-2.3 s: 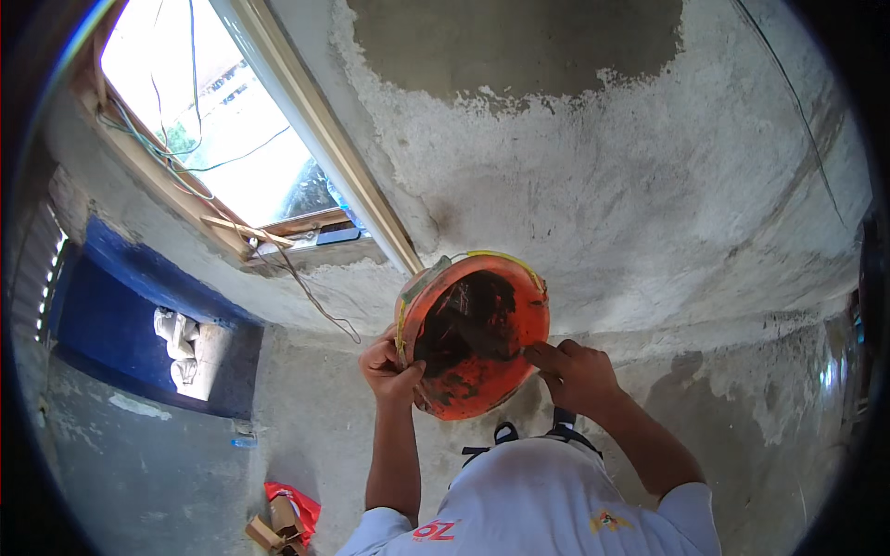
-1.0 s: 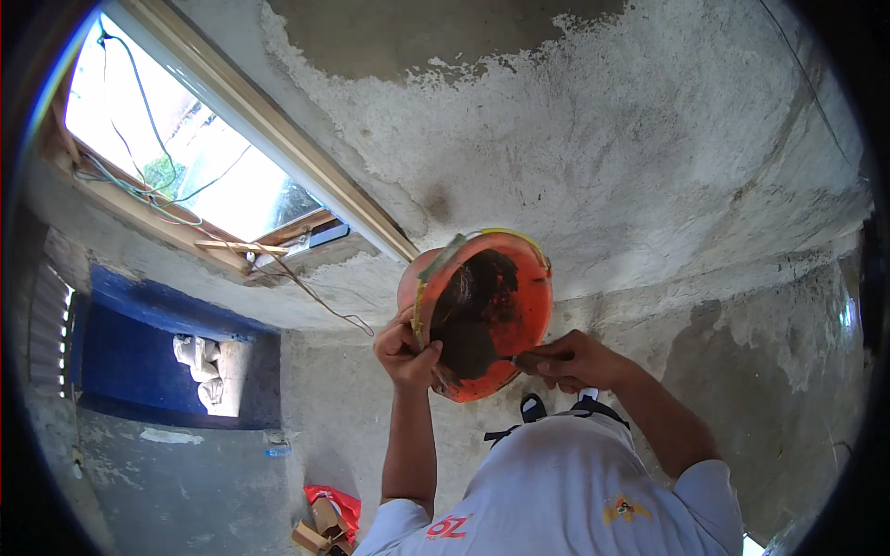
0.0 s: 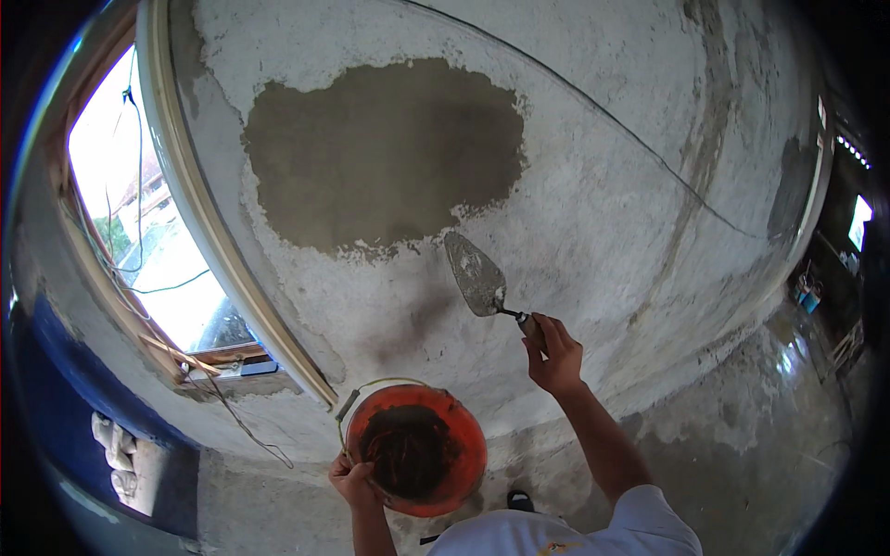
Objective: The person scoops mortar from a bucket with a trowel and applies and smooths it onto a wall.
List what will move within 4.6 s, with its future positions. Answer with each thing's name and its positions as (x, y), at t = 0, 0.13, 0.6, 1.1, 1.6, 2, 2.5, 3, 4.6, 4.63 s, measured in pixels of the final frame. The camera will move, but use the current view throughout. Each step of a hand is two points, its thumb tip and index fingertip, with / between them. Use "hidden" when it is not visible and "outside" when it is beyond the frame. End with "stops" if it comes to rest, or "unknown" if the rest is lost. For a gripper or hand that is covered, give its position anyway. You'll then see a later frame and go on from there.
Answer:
orange plastic mortar bucket: (414, 450) (422, 449) (423, 446) (415, 448) (416, 443) (416, 443) (420, 443) (420, 445) (424, 434) (427, 435)
metal trowel with wooden handle: (489, 293) (495, 271) (496, 281) (480, 290) (488, 266) (483, 265) (491, 248) (485, 265) (431, 460) (429, 461)
left hand: (366, 465)/(353, 470) (374, 469)/(360, 475) (384, 473)/(367, 481) (372, 473)/(359, 480) (372, 466)/(361, 471) (375, 467)/(363, 470) (379, 466)/(365, 473) stops
right hand: (527, 339)/(536, 315) (532, 312)/(535, 293) (535, 311)/(529, 295) (521, 318)/(515, 306) (523, 301)/(520, 287) (523, 301)/(517, 287) (526, 288)/(521, 271) (522, 298)/(514, 281) (463, 454)/(454, 448) (462, 455)/(452, 450)

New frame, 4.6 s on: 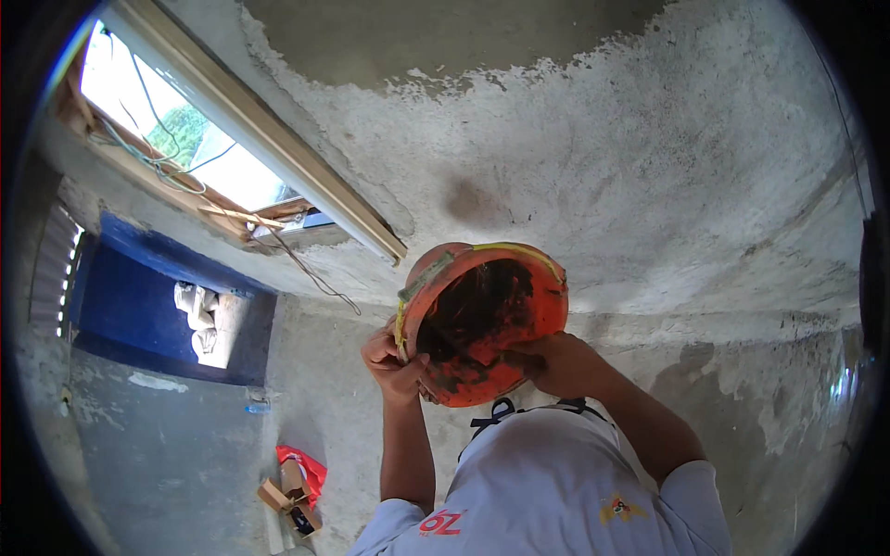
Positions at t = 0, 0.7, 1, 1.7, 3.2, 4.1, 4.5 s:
orange plastic mortar bucket: (484, 324) (483, 321) (490, 327) (479, 317) (465, 337) (475, 333) (499, 322)
metal trowel with wooden handle: (480, 354) (505, 368) (490, 378) (491, 363) (612, 126) (598, 119) (616, 115)
left hand: (421, 358)/(400, 362) (421, 355)/(402, 356) (433, 357)/(409, 358) (417, 342)/(400, 347) (416, 357)/(399, 362) (426, 356)/(410, 360) (449, 347)/(431, 353)
right hand: (517, 357)/(510, 346) (549, 368)/(541, 358) (538, 378)/(526, 368) (554, 377)/(525, 378) (629, 197)/(641, 171) (637, 183)/(639, 161) (654, 181)/(654, 160)

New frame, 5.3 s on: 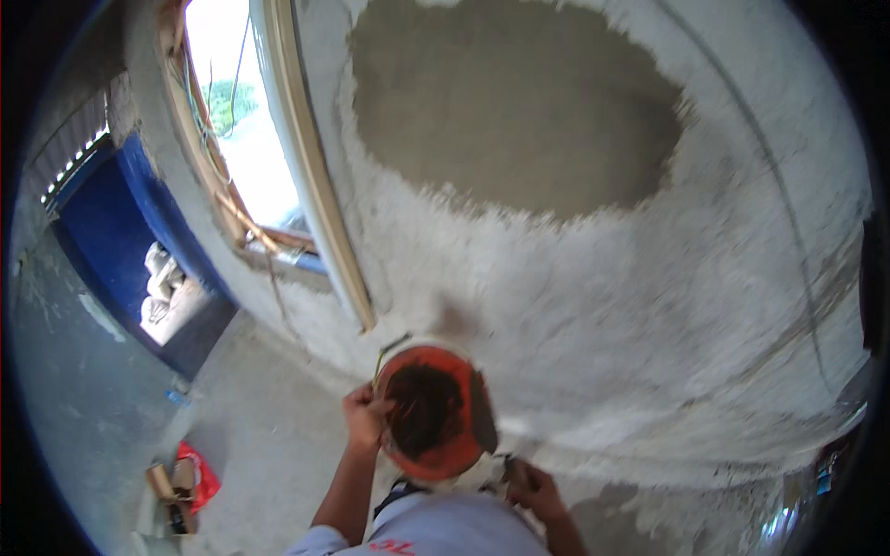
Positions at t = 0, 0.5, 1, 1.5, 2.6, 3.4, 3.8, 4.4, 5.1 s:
orange plastic mortar bucket: (431, 413) (397, 388) (414, 378) (402, 382) (394, 402) (430, 426) (435, 398) (424, 404) (357, 415)
metal trowel with wooden handle: (488, 434) (450, 395) (496, 361) (459, 403) (419, 381) (425, 460) (488, 439) (550, 323) (579, 306)
left hand: (388, 405)/(379, 406) (341, 382)/(328, 380) (357, 340)/(351, 344) (371, 318)/(376, 331) (444, 347)/(434, 340) (473, 372)/(468, 364) (457, 334)/(440, 333) (369, 358)/(375, 358) (304, 380)/(311, 386)
right hand: (506, 491)/(509, 465) (438, 446)/(454, 444) (470, 413)/(480, 409) (495, 448)/(513, 431) (448, 413)/(448, 409) (467, 468)/(466, 478) (529, 461)/(510, 466) (568, 378)/(577, 360) (590, 352)/(603, 336)

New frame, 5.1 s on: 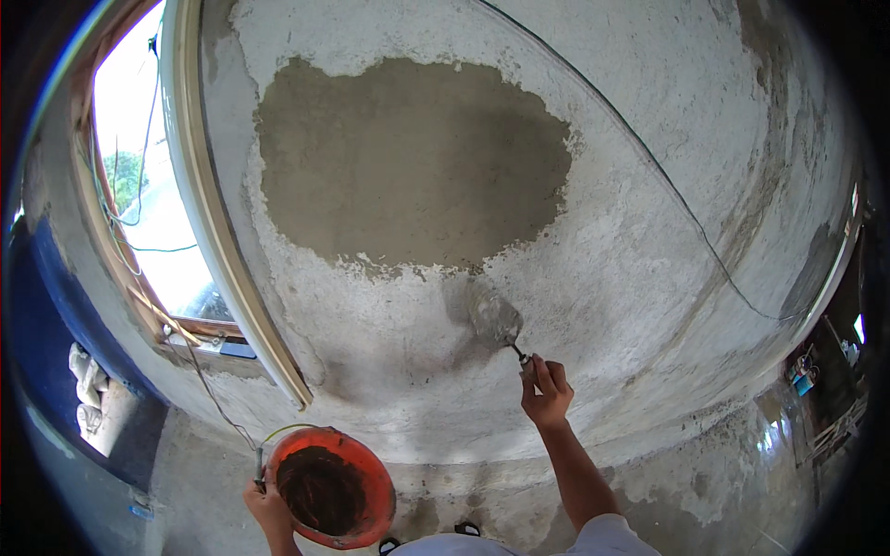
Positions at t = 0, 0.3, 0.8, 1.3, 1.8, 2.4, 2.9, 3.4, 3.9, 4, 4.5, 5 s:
orange plastic mortar bucket: (330, 488) (335, 484) (339, 470) (370, 466) (360, 463) (352, 465) (356, 433) (362, 437) (372, 432) (372, 427) (345, 437) (343, 429)
metal trowel with wooden handle: (503, 331) (480, 326) (474, 333) (491, 322) (494, 299) (446, 444) (382, 456) (369, 460) (368, 458) (368, 454) (429, 426) (408, 336)
left hand: (268, 467)/(275, 471) (273, 465)/(279, 470) (274, 452)/(279, 461) (306, 436)/(315, 450) (300, 439)/(308, 452) (291, 450)/(299, 460) (301, 426)/(302, 436) (313, 435)/(305, 446) (326, 429)/(315, 443) (318, 425)/(311, 439) (286, 430)/(292, 442) (286, 429)/(294, 439)
right hand: (526, 368)/(533, 350) (505, 366)/(511, 349) (502, 368)/(507, 351) (509, 362)/(517, 345) (512, 349)/(520, 332) (470, 483)/(477, 462) (422, 482)/(422, 463) (402, 471)/(396, 464) (404, 476)/(395, 474) (412, 475)/(398, 474) (472, 454)/(443, 462) (441, 384)/(445, 359)

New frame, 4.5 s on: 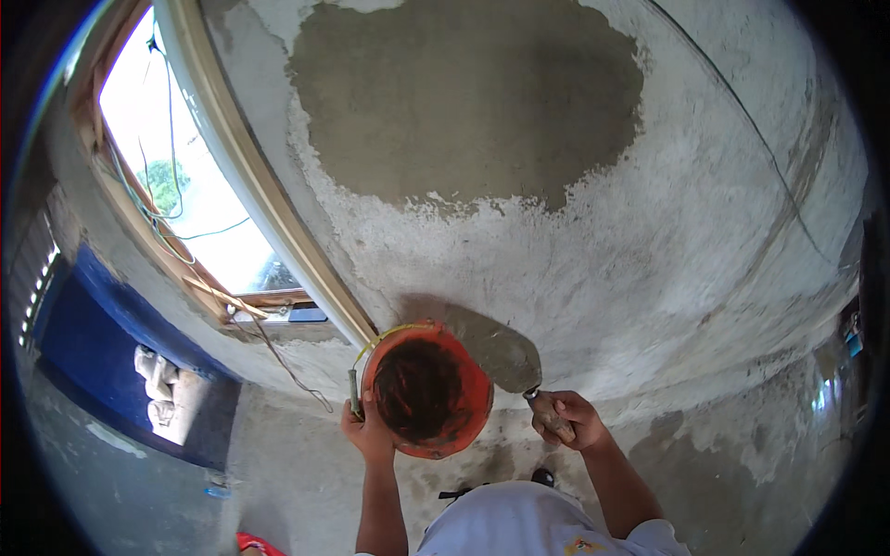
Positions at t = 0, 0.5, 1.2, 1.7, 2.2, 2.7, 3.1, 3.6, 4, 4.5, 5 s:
orange plastic mortar bucket: (427, 391) (424, 383) (418, 400) (409, 404) (401, 408) (390, 416) (390, 412) (395, 416) stops
metal trowel with wooden handle: (516, 371) (489, 276) (513, 259) (497, 264) (445, 263) (455, 260) (446, 260) (459, 243) (458, 249) (487, 235) (475, 246)
left hand: (365, 391)/(371, 403) (365, 390)/(373, 399) (366, 400)/(373, 406) (358, 406)/(364, 412) (350, 405)/(356, 411) (343, 408)/(348, 414) (341, 409)/(346, 417) (345, 411)/(350, 419) (346, 412)/(350, 421) stops
right hand: (561, 399)/(530, 409) (527, 325)/(531, 297) (546, 298)/(539, 286) (526, 308)/(523, 294) (477, 308)/(473, 292) (478, 306)/(477, 288) (473, 303)/(467, 286) (478, 297)/(474, 279) (479, 298)/(475, 281) (503, 292)/(501, 275) (501, 295)/(498, 278)

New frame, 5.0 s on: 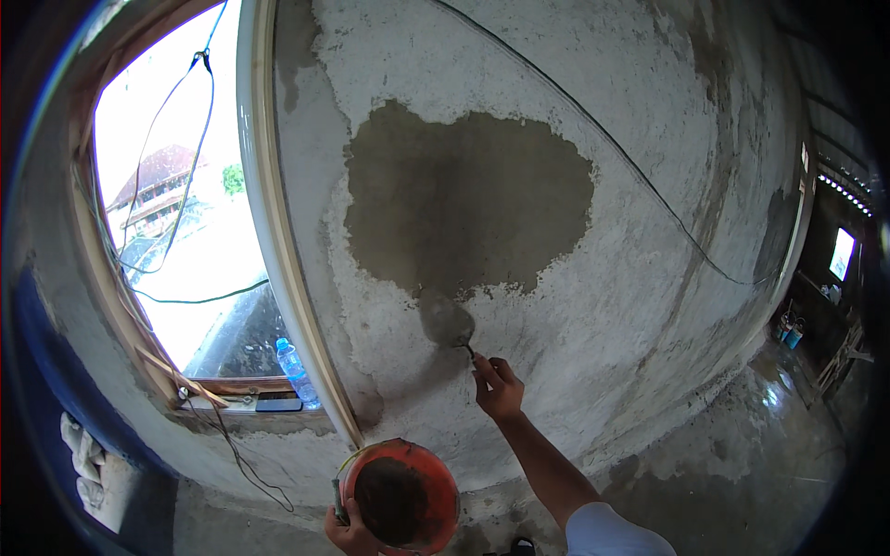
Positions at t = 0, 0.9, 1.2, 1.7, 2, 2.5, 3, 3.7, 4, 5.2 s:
orange plastic mortar bucket: (400, 498) (401, 493) (405, 482) (406, 473) (409, 473) (408, 481) (411, 494) (467, 484) (493, 466) (498, 456)
metal trowel with wooden handle: (456, 332) (430, 347) (428, 351) (423, 362) (454, 308) (471, 306) (458, 438) (480, 511) (511, 487) (498, 473)
left hand: (349, 500)/(354, 511) (350, 498)/(355, 504) (355, 491)/(359, 497) (353, 481)/(359, 489) (358, 477)/(363, 485) (355, 486)/(360, 490) (351, 498)/(357, 505) (425, 467)/(419, 467) (450, 453)/(441, 451) (457, 455)/(445, 472)
right hand: (480, 372)/(480, 356) (463, 381)/(456, 368) (461, 379)/(454, 365) (457, 394)/(450, 382) (472, 357)/(474, 340) (484, 361)/(486, 343) (482, 470)/(485, 449) (522, 521)/(516, 514) (547, 491)/(541, 485) (520, 475)/(506, 472)

